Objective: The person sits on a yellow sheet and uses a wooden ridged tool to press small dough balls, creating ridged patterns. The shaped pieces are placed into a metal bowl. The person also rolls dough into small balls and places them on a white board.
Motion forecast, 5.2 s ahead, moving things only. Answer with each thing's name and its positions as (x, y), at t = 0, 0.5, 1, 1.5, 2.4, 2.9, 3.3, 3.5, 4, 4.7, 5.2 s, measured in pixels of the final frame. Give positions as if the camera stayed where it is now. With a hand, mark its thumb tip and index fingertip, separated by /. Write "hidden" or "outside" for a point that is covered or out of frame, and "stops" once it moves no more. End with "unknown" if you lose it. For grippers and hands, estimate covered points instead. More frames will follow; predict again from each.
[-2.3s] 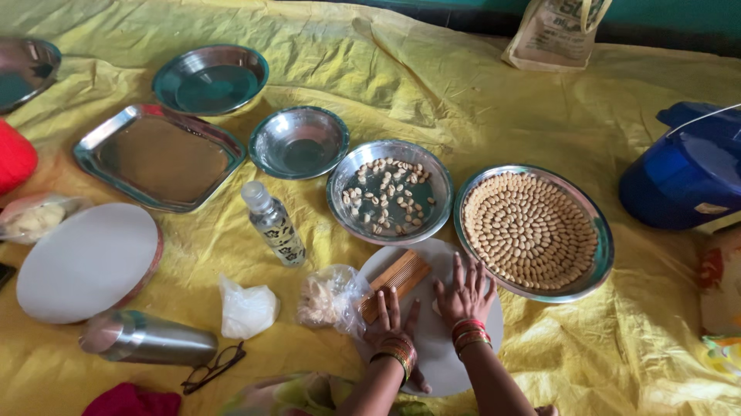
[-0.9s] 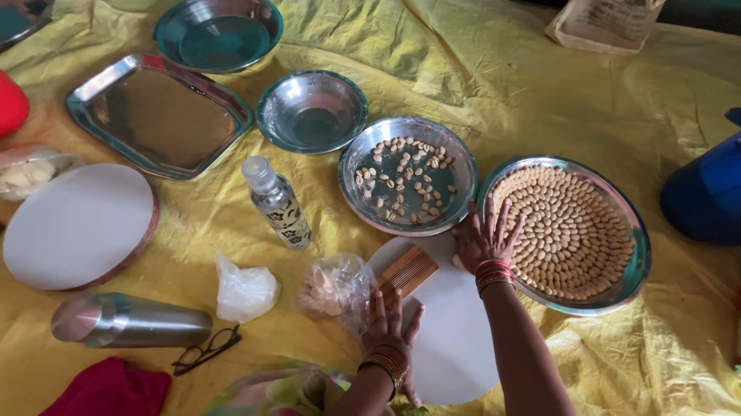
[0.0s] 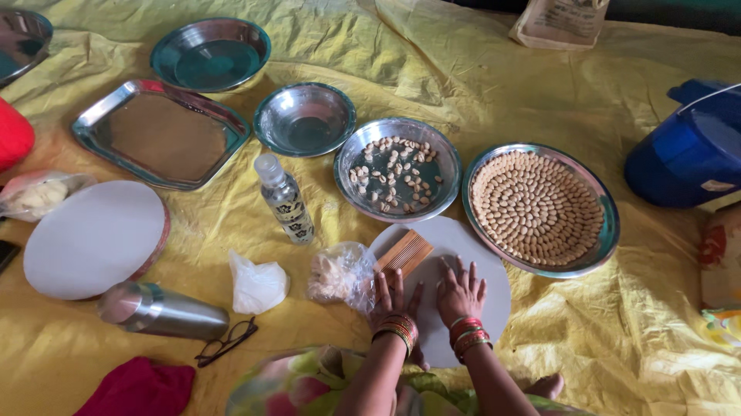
pale dough piece: hidden hidden hidden (444, 239) (439, 253) (450, 272) (453, 285) (459, 287) (456, 272) (463, 271) (467, 285)
left hand: (424, 368)/(420, 281) (414, 340)/(420, 278) (422, 361)/(417, 277) (423, 357)/(417, 269) (420, 361)/(416, 273) (424, 365)/(420, 272) (407, 343)/(417, 275) (418, 366)/(416, 281) (428, 360)/(421, 278) (431, 364)/(424, 278) (415, 344)/(425, 276)
right hand: (440, 283)/(445, 259) (444, 307)/(440, 285) (433, 270)/(449, 238) (438, 196)/(459, 175) (457, 229)/(461, 202) (462, 269)/(468, 238) (468, 292)/(473, 268) (478, 289)/(487, 261) (464, 237)/(479, 207) (492, 235)/(525, 221) (491, 276)/(517, 258)

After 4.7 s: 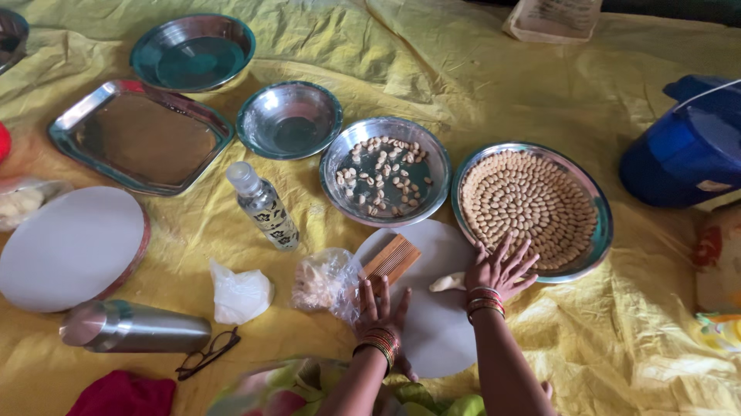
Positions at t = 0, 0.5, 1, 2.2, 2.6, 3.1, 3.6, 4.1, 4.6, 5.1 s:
pale dough piece: (449, 282) (452, 297) (453, 305) (455, 304) (457, 303) (456, 290) (445, 290) (439, 294) (442, 287) (436, 281)
left hand: (412, 381)/(407, 289) (396, 359)/(408, 288) (405, 378)/(406, 290) (401, 377)/(405, 292) (403, 379)/(404, 293) (408, 390)/(405, 293) (406, 388)/(405, 294) (406, 387)/(405, 294) (408, 387)/(409, 291) (413, 387)/(408, 293)
right hand: (479, 245)/(513, 231) (478, 288)/(505, 269) (479, 310)/(505, 296) (477, 313)/(536, 283) (475, 314)/(522, 276) (478, 294)/(504, 268) (467, 293)/(468, 297) (447, 303)/(461, 296) (452, 291)/(464, 279) (460, 290)/(453, 281)

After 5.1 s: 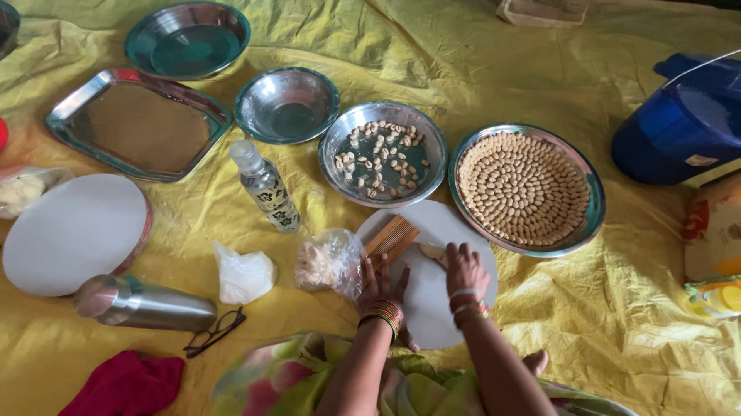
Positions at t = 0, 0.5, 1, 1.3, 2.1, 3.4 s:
pale dough piece: (434, 253) (434, 254) (459, 269) (456, 270) (455, 268) (449, 266)
left hand: (416, 351)/(408, 264) (414, 351)/(406, 266) (413, 347)/(407, 268) (404, 326)/(408, 265) (406, 340)/(405, 268) (408, 330)/(402, 271)
right hand: (458, 261)/(450, 253) (431, 274)/(426, 242) (410, 268)/(421, 242) (419, 290)/(418, 264) (417, 284)/(412, 255) (413, 291)/(410, 262)

